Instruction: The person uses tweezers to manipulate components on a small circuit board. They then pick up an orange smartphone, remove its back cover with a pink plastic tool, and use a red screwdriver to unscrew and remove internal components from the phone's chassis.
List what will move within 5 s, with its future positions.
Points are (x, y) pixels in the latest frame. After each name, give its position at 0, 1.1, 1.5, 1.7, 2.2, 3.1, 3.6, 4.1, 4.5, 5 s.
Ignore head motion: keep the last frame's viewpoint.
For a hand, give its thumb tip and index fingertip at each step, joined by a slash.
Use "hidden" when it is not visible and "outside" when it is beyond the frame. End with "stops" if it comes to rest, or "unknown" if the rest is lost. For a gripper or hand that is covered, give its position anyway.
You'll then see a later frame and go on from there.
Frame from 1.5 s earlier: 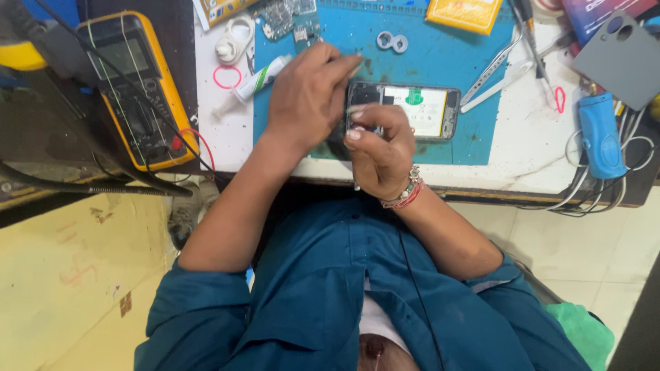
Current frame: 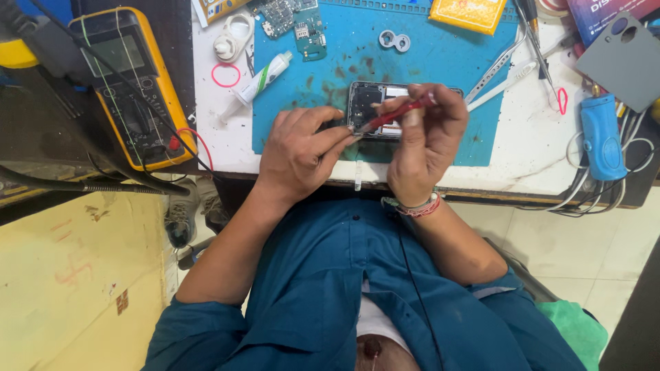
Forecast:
red screwdriver: (395, 113) (385, 134) (383, 122) (379, 124) (385, 122) (411, 117) (419, 117) (391, 92) (368, 107) (370, 87)
left hand: (350, 142)/(348, 129) (346, 137)/(347, 125) (343, 77)/(358, 51) (345, 91)/(357, 58) (367, 152)/(358, 107) (368, 152)/(363, 117) (333, 68)/(351, 36) (335, 126)/(340, 80) (339, 131)/(348, 82) (336, 128)/(347, 84)
right hand: (413, 116)/(437, 94) (387, 137)/(403, 133) (400, 128)/(399, 119) (386, 130)/(385, 126) (400, 128)/(396, 118) (423, 119)/(444, 100) (429, 123)/(457, 103) (396, 99)/(419, 77) (355, 116)/(371, 109) (361, 96)/(373, 74)

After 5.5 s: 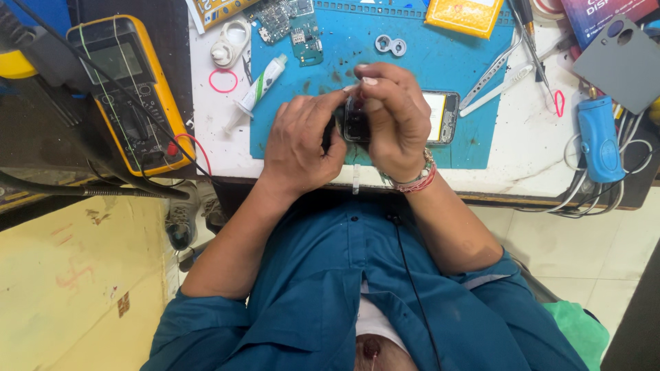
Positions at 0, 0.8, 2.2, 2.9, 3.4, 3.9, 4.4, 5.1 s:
red screwdriver: (360, 95) (366, 88) (360, 84) (352, 85) (360, 75) (397, 58) (429, 84) (532, 121)
left hand: (334, 132)/(344, 88) (333, 131)/(346, 87) (351, 122)/(350, 110) (348, 122)/(349, 111) (349, 121)/(349, 111) (350, 123)/(349, 109) (363, 106)/(359, 97) (307, 105)/(320, 77)
right hand: (368, 94)/(363, 78) (362, 96)/(369, 76) (363, 75)/(363, 60) (347, 76)/(342, 62) (374, 71)/(365, 50) (412, 57)/(434, 27) (453, 85)/(485, 60) (546, 126)/(594, 111)

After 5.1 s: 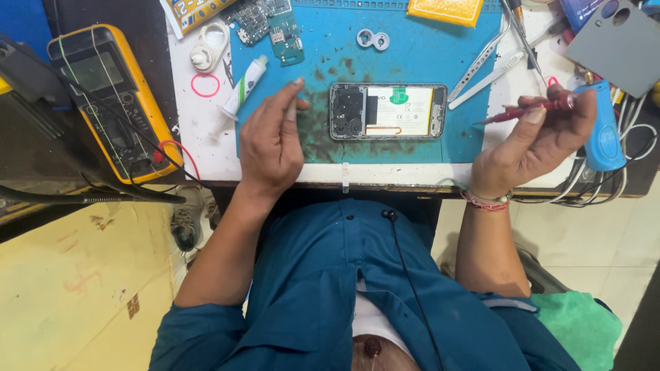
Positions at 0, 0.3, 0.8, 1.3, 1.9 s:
red screwdriver: (524, 110) (519, 108) (494, 124) (495, 122) (473, 128)
left hand: (289, 108)/(299, 80) (311, 109)/(315, 87) (327, 120)/(321, 87) (348, 141)/(330, 84) (349, 147)/(331, 80)
right hand: (539, 114)/(588, 96) (534, 108)/(582, 88) (510, 130)/(552, 110) (506, 127)/(548, 111) (454, 126)/(470, 103)

